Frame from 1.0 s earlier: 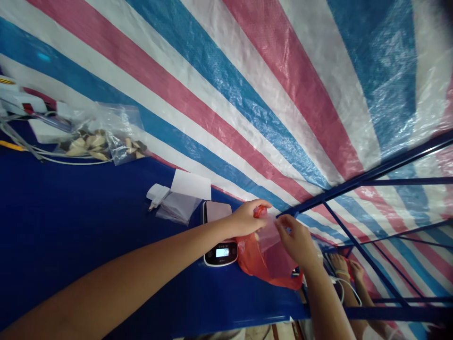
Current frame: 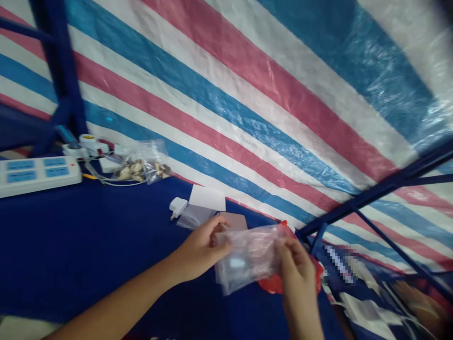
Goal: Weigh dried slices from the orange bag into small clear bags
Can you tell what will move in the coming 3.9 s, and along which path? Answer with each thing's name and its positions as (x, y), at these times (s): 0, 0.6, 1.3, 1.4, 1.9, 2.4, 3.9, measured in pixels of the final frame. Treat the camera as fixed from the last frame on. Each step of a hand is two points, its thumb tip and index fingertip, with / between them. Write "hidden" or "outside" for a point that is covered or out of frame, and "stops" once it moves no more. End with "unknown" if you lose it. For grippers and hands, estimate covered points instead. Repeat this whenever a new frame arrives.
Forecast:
small clear zip bag: (249, 257) (163, 266) (156, 260) (157, 261) (154, 264) (153, 265) (155, 273)
left hand: (234, 243)/(230, 228) (144, 253)/(154, 232) (136, 263)/(150, 242) (132, 266)/(147, 242) (126, 270)/(144, 246) (127, 274)/(146, 246) (142, 250)/(141, 241)
right hand: (277, 240)/(276, 245) (117, 284)/(145, 241) (142, 295)/(168, 251) (160, 289)/(183, 250) (159, 278)/(184, 243) (143, 295)/(171, 246) (204, 287)/(207, 272)

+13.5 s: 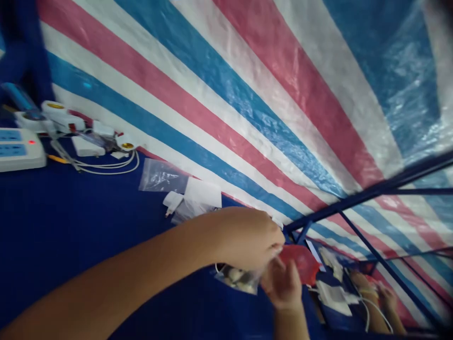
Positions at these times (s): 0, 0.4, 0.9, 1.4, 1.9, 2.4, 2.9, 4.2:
small clear zip bag: (239, 276) (263, 289) (371, 313) (307, 270) (302, 251) (317, 315) (181, 278) (149, 281)
left hand: (277, 249)/(267, 255) (294, 259)/(280, 256) (298, 293)/(314, 269) (307, 243)/(304, 238) (294, 241)/(294, 237) (322, 329)/(303, 260) (184, 266)/(174, 245) (138, 278)/(141, 246)
right hand: (290, 256)/(264, 248) (273, 302)/(267, 292) outside (322, 281)/(316, 269) (321, 243)/(314, 240) (362, 322)/(355, 310) (242, 284)/(237, 269) (176, 288)/(194, 251)

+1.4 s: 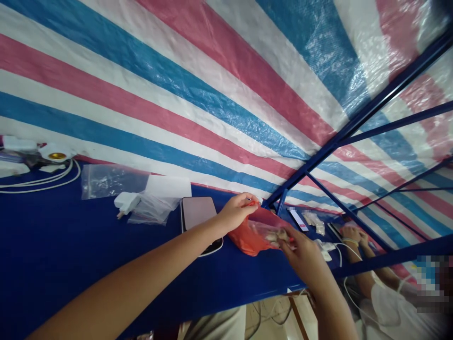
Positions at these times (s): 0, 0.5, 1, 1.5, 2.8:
small clear zip bag: (273, 233) (264, 217) (263, 269) (139, 279) (93, 292)
left hand: (259, 208)/(258, 204) (246, 209)/(248, 206) (247, 277)/(247, 223) (127, 262)/(121, 245) (62, 287)/(69, 255)
right hand: (281, 238)/(279, 230) (275, 204)/(272, 204) (296, 260)/(297, 253) (190, 262)/(190, 250) (126, 285)/(147, 246)

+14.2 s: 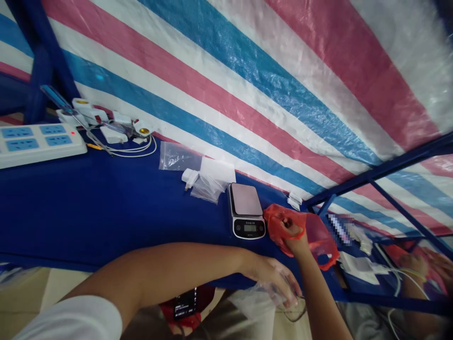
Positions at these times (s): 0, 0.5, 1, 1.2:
left hand: (297, 310)/(299, 298) (298, 310)/(298, 296) (298, 305)/(298, 293) (298, 301)/(299, 290)
right hand: (277, 219)/(280, 222) (285, 219)/(287, 218) (288, 217)/(292, 222) (295, 215)/(295, 217)

